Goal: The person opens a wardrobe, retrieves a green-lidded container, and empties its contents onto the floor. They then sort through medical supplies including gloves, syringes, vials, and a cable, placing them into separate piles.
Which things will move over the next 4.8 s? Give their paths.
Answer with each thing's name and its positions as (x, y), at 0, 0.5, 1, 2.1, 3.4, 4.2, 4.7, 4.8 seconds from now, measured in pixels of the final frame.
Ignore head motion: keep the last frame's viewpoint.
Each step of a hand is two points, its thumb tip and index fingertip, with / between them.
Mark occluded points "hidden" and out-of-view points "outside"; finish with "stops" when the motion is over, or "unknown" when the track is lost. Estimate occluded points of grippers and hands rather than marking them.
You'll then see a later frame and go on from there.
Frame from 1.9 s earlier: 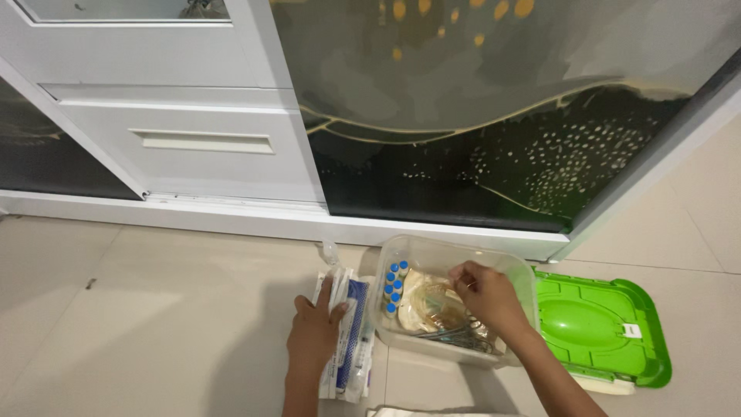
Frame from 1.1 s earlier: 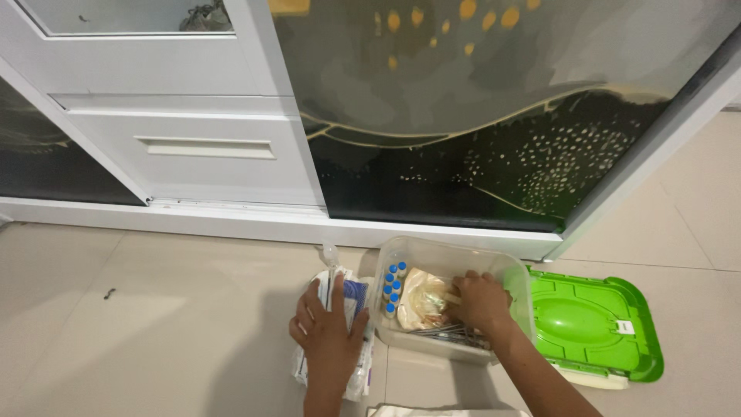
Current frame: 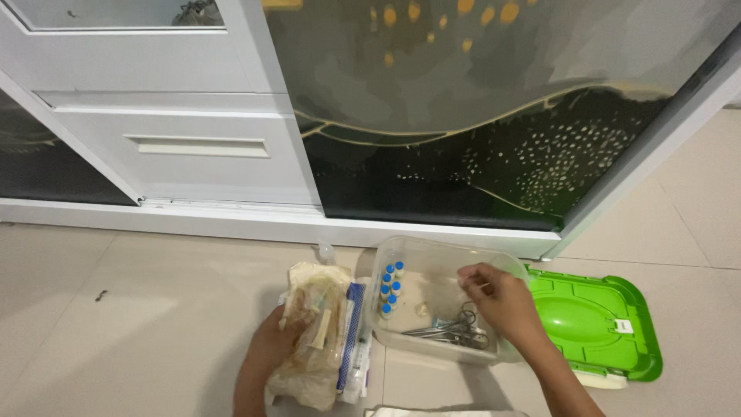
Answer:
yellowed plastic packet: (315, 334) (314, 330) (298, 330) stops
steel forceps with small blue-white packet: (447, 328) (438, 332) (462, 293) (408, 318) (301, 343) (310, 323) stops
left hand: (305, 319)/(297, 309) (328, 309)/(299, 282) (394, 297)/(383, 276) (410, 311)/(421, 297) (359, 309)/(338, 282) (388, 317)/(384, 276) stops
right hand: (464, 284)/(465, 277) (457, 343)/(457, 328) (474, 305)/(479, 296) (460, 345)/(454, 324) (466, 362)/(459, 350) (402, 329)/(391, 277) (390, 332)/(382, 300) (390, 333)/(385, 301)

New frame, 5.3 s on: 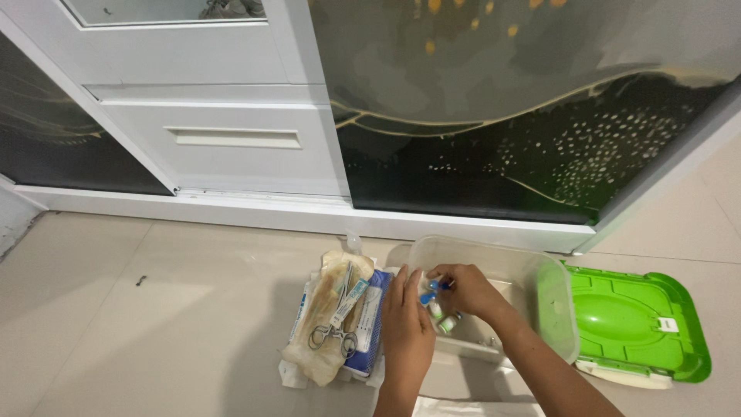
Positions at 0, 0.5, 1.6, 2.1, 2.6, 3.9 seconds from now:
blue-capped vial: (438, 286) (530, 340) hidden hidden (563, 387) hidden
syringe with capped needle: hidden hidden hidden hidden (482, 327) (468, 278)
steel scissors: hidden hidden hidden hidden (497, 336) (457, 318)
left hand: (419, 307)/(416, 272) (423, 301)/(417, 273) (427, 299)/(415, 272) (428, 297)/(416, 270) (427, 298)/(416, 271) (421, 295)/(441, 277)
right hand: (439, 297)/(429, 277) (544, 328)/(545, 336) (461, 324)/(465, 318) (478, 338)/(480, 338) (489, 330)/(491, 332) (472, 302)/(457, 301)

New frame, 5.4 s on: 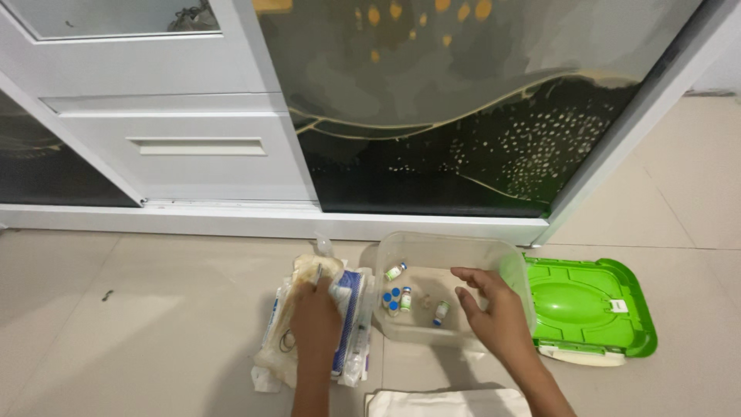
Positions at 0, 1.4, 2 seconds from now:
syringe with capped needle: (320, 276) (303, 325) (303, 325)
left hand: (327, 295)/(325, 277) (453, 311)/(437, 316) (408, 295)/(403, 263)
right hand: (455, 291)/(452, 270) (511, 359)/(520, 348) (410, 306)/(399, 291)

